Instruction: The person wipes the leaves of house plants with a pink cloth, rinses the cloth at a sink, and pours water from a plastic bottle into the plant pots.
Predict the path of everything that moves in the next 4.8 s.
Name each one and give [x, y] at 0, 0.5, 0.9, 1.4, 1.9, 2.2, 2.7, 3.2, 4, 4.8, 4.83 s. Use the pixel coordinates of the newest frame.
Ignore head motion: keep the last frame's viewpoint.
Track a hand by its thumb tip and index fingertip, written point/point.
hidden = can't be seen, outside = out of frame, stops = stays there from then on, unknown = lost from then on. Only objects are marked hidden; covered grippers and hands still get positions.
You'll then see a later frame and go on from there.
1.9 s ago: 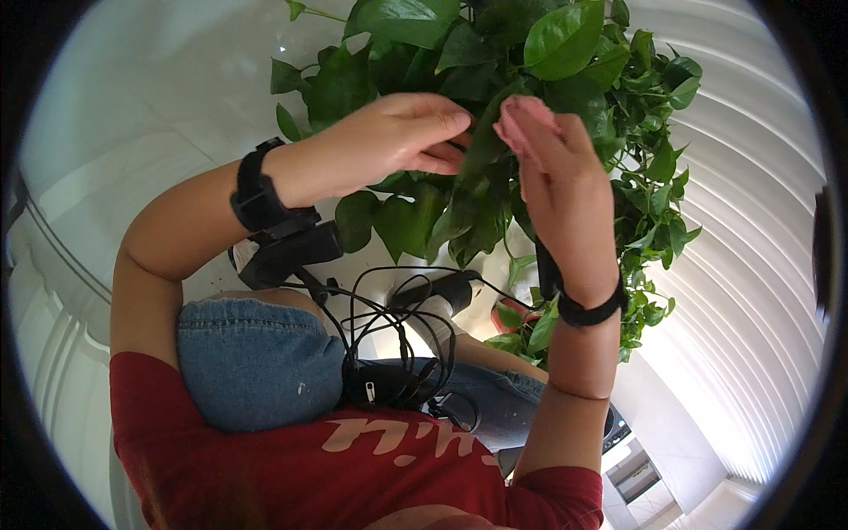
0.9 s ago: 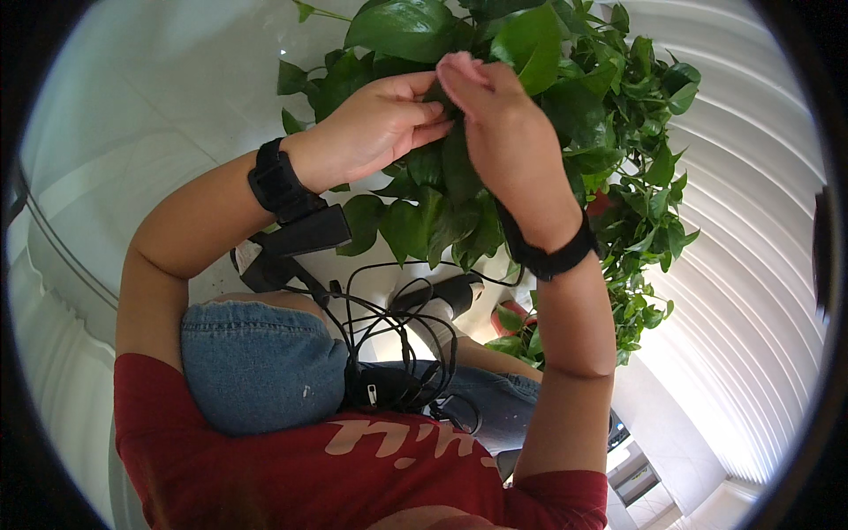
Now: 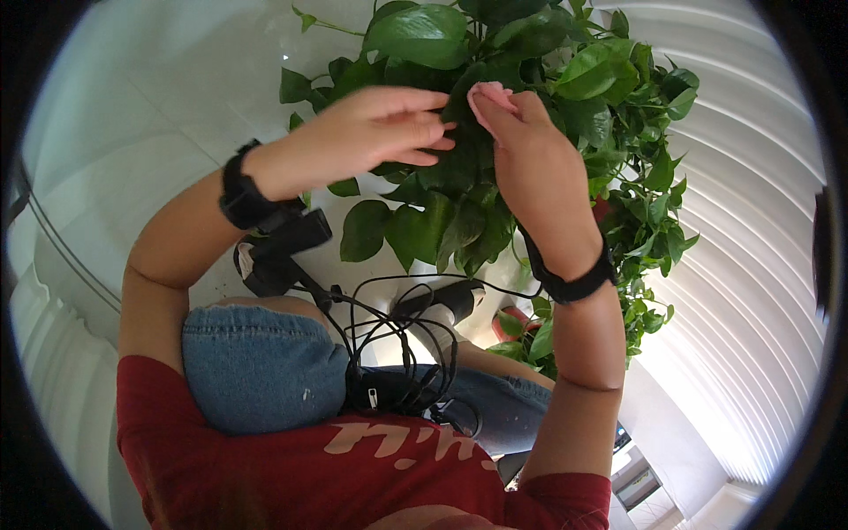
pink cloth: [489, 101] [491, 76] [414, 54] [429, 53] [412, 62] [459, 104] [326, 198] [363, 136] [332, 144] [285, 192] [286, 190]
left hand: [430, 109]/[450, 98] [429, 38]/[433, 35] [383, 47]/[416, 51] [384, 49]/[416, 56] [395, 33]/[423, 54] outside [351, 118]/[370, 116] [318, 132]/[326, 135] [306, 113]/[323, 110] [301, 87]/[304, 79] [301, 89]/[304, 84]
right hand: [501, 129]/[480, 102] [502, 76]/[493, 56] [423, 80]/[416, 59] [429, 62]/[430, 52] [413, 98]/[399, 69] [457, 137]/[437, 90] [338, 211]/[328, 180] [371, 144]/[367, 114] [344, 175]/[329, 140] [301, 212]/[283, 184] [301, 211]/[284, 183]

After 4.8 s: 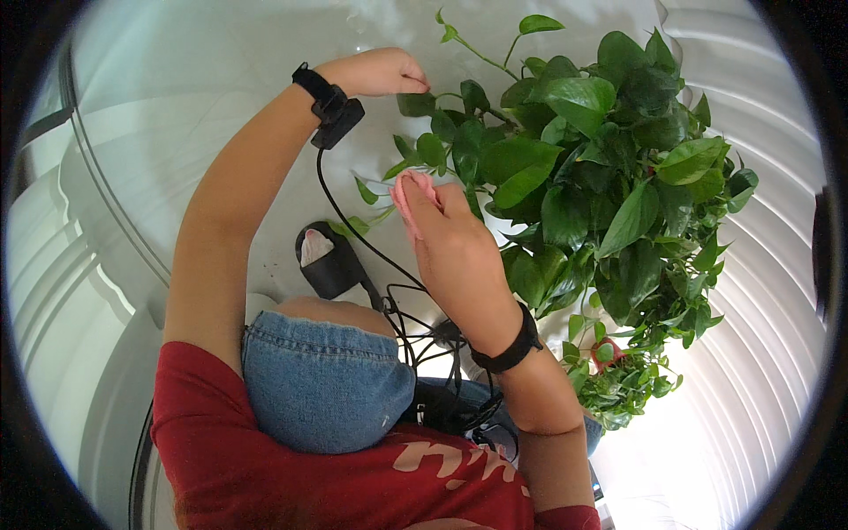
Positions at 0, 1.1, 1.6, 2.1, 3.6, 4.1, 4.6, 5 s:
pink cloth: [412, 195] [433, 153] [463, 147] [403, 195] [470, 209] [443, 244] [428, 232] [468, 167]
left hand: [425, 92]/[424, 87] [435, 110]/[437, 127] [434, 115]/[440, 131] [418, 105]/[425, 112] [451, 221]/[469, 223] [390, 179]/[401, 172] [448, 140]/[443, 152] [441, 143]/[444, 167]
right hand: [422, 220]/[413, 187] [425, 187]/[425, 156] [456, 160]/[465, 134] [409, 217]/[403, 192] [471, 236]/[473, 200] [452, 272]/[444, 238] [439, 266]/[427, 227] [458, 195]/[464, 160]

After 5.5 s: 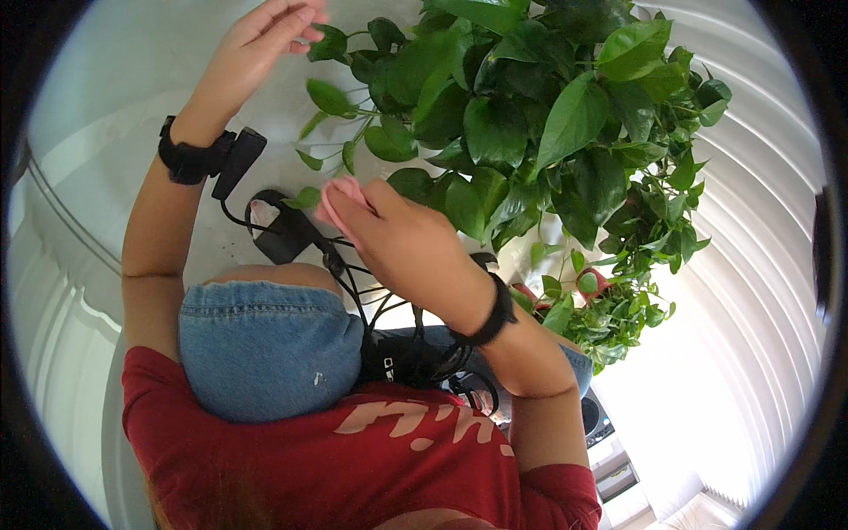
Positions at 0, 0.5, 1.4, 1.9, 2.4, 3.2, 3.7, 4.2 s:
pink cloth: [341, 201] [470, 216] [487, 171] [635, 280] [616, 268] [673, 458] outside outside
left hand: [312, 14]/[333, 33] [471, 148]/[464, 165] [430, 126]/[425, 144] [638, 9]/[641, 5] [750, 209]/[750, 138] [757, 432]/[768, 404] [741, 463]/[742, 453] [650, 520]/[647, 507]
right hand: [358, 222]/[344, 192] [467, 236]/[469, 204] [494, 198]/[489, 173] [614, 296]/[644, 266] [605, 282]/[629, 251] [664, 466]/[670, 455] outside outside

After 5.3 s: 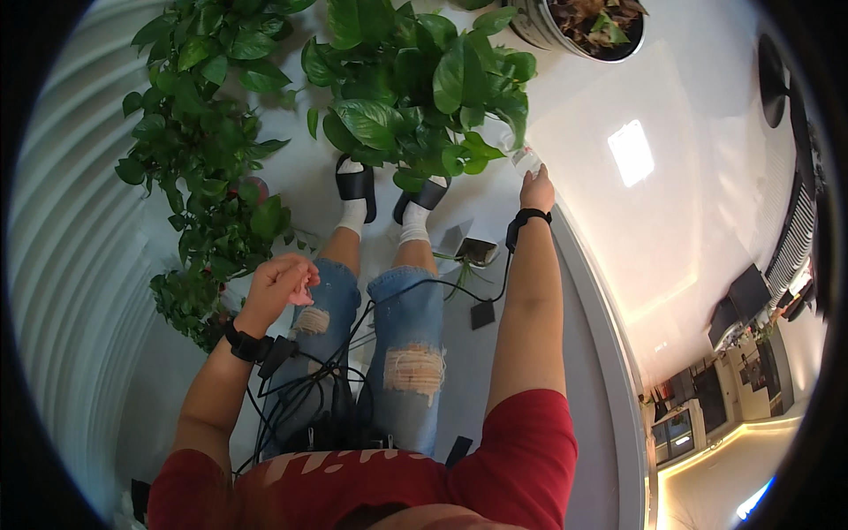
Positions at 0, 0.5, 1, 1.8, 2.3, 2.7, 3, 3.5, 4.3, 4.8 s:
clear plastic bottle with red label: [522, 156] [724, 443] hidden hidden hidden hidden hidden hidden hidden hidden
left hand: [299, 265]/[310, 277] [513, 512]/[553, 494] unknown
right hand: [527, 173]/[543, 166] [715, 434]/[733, 410] unknown

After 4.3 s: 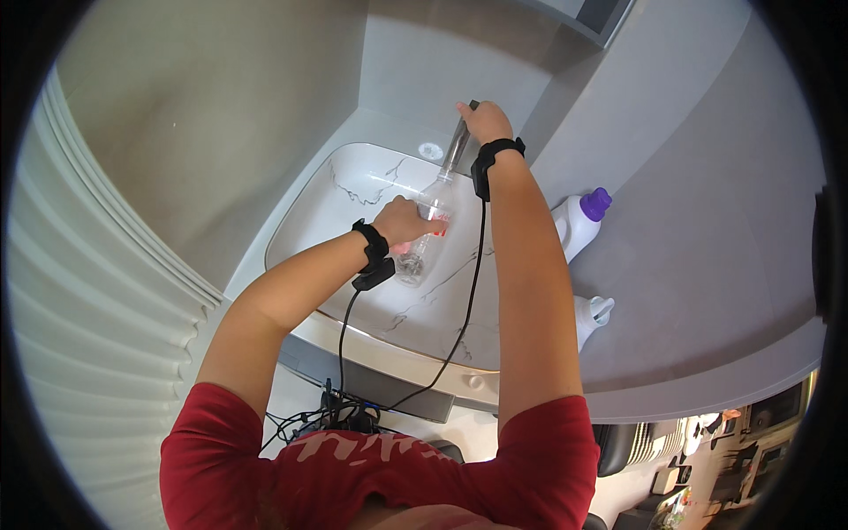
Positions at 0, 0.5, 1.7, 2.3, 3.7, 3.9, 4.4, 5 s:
pink cloth: [401, 246] [405, 244] [345, 222] [290, 247] [320, 244] [286, 228] [231, 242] [244, 259]
clear plastic bottle with red label: [427, 228] [428, 225] [427, 227] [428, 234] [353, 206] [323, 191] [250, 201] [253, 221]
left hand: [445, 228]/[412, 231] [441, 227]/[414, 214] [370, 191]/[365, 199] [308, 212]/[310, 218] [365, 223]/[343, 196] [327, 191]/[309, 166] [252, 197]/[235, 175] [258, 231]/[239, 205]
right hand: [458, 105]/[473, 118] [481, 113]/[485, 111] [434, 175]/[438, 186] [434, 183]/[438, 192] [344, 178]/[352, 171] [337, 160]/[353, 142] [440, 204]/[447, 198] [436, 206]/[438, 208]

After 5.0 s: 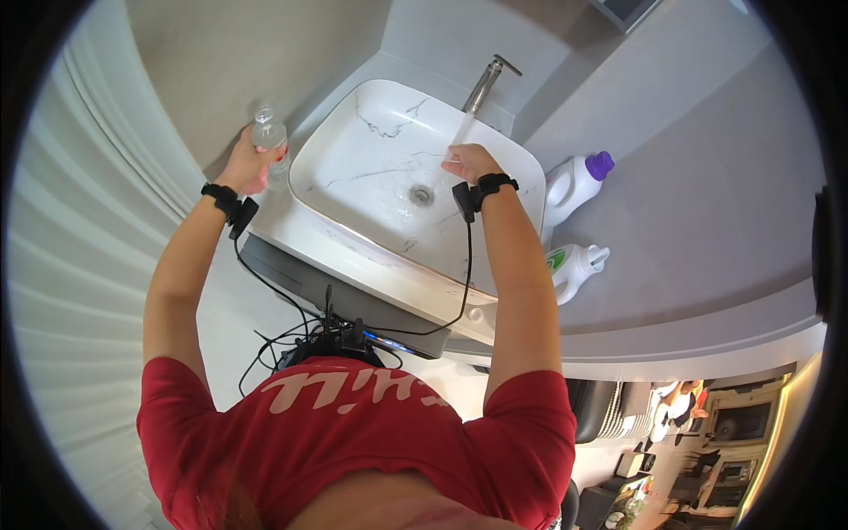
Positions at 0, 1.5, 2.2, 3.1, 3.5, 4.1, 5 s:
pink cloth: [257, 179] [432, 163] [435, 160] [433, 162] [441, 173] [438, 163] [422, 205]
left hand: [276, 151]/[258, 126] [428, 156]/[437, 152] [430, 148]/[440, 150] [430, 151]/[436, 150] [437, 163]/[442, 164] [438, 155]/[441, 150] [414, 140]/[409, 150]
right hand: [451, 146]/[451, 149] [456, 151]/[450, 151] [512, 74]/[511, 75] [418, 214]/[417, 213] [480, 158]/[482, 162] [491, 75]/[491, 76] [474, 110]/[497, 83]

